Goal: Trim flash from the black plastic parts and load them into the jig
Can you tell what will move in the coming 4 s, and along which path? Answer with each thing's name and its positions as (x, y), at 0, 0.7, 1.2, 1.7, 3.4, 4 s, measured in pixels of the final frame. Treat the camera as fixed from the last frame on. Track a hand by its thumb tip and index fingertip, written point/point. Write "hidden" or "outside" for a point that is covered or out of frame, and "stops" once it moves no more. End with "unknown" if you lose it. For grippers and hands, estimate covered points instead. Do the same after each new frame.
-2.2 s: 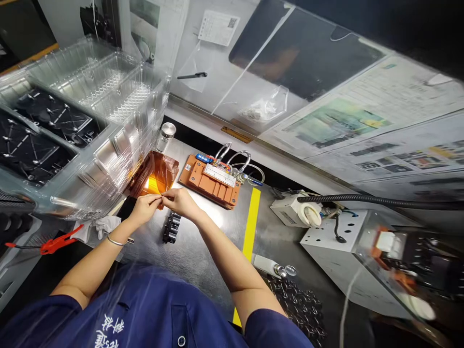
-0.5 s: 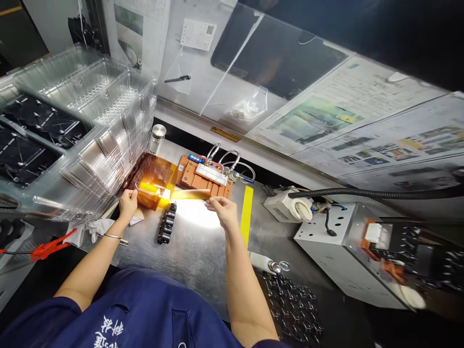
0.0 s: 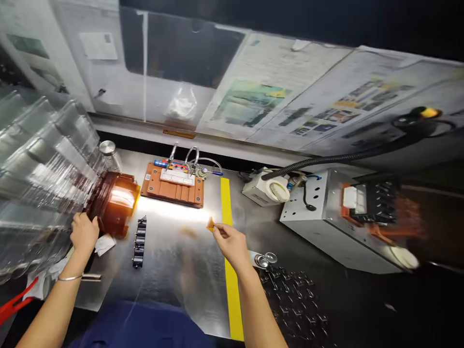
amber film strip: (211, 225) (210, 204) (186, 179) (181, 177) (179, 177) hidden
black plastic part: (139, 243) (139, 243) (139, 243) (139, 243) (145, 236) (178, 185)
left hand: (98, 215)/(90, 212) (227, 191)/(225, 187) (170, 182)/(166, 185) (169, 178)/(162, 179) (153, 185)/(151, 187) (172, 189)/(175, 187)
right hand: (215, 228)/(211, 228) (220, 219)/(213, 218) (200, 189)/(201, 189) (196, 188)/(198, 190) (144, 246)/(145, 238) (187, 195)/(186, 188)

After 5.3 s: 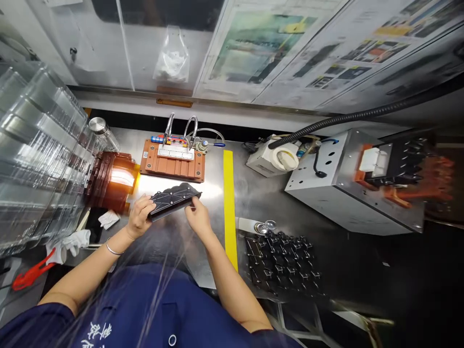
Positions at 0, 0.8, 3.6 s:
black plastic part: (173, 200) outside hidden
left hand: (151, 212)/(156, 208) outside unknown
right hand: (186, 209)/(181, 202) (153, 242)/(157, 243) outside

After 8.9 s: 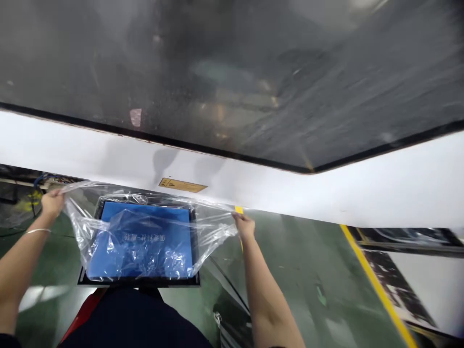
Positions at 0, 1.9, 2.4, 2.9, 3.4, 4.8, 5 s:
clear plastic liner bag: (145, 224) (134, 256) (142, 257) (142, 257) (139, 252) (142, 242) (144, 244)
left hand: (56, 192)/(55, 193) (145, 247)/(147, 245) (162, 229)/(157, 236) (166, 234)/(168, 234) (146, 239)/(149, 245) unknown
right hand: (233, 213)/(232, 216) (152, 242)/(150, 249) (165, 229)/(154, 226) unknown

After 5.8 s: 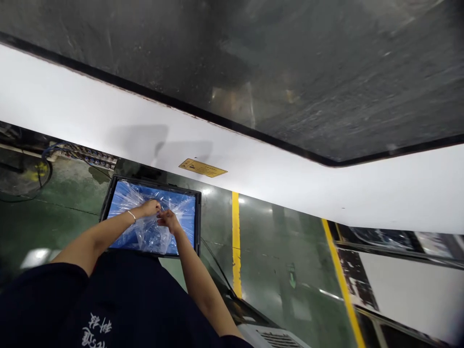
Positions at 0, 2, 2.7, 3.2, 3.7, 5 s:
left hand: (158, 212)/(159, 214) outside outside outside outside unknown
right hand: (158, 211)/(161, 215) outside outside unknown

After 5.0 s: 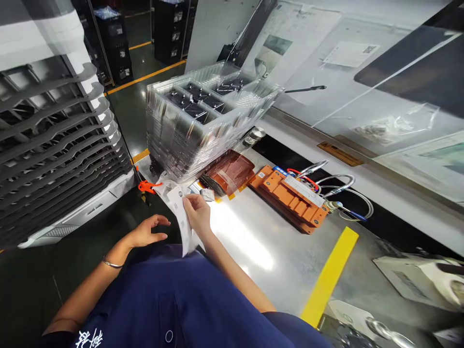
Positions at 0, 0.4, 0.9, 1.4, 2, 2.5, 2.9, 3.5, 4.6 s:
white printed label sheet: (183, 216) (183, 212) (224, 204) (265, 211) (264, 236) (248, 237) (254, 241) (271, 242) (245, 207)
left hand: (167, 234)/(168, 221) (182, 209)/(179, 207) (218, 207)/(218, 196) (263, 214)/(260, 216) (270, 230)/(275, 223) (254, 230)/(269, 226) (265, 234)/(248, 229) (275, 228)/(256, 227) (247, 203)/(244, 190)
right hand: (183, 198)/(184, 200) (192, 201)/(189, 200) (234, 213)/(234, 208) (277, 223)/(272, 219) (289, 229)/(275, 224) (261, 228)/(252, 227) (264, 230)/(258, 236) (295, 231)/(279, 238) (250, 214)/(245, 218)

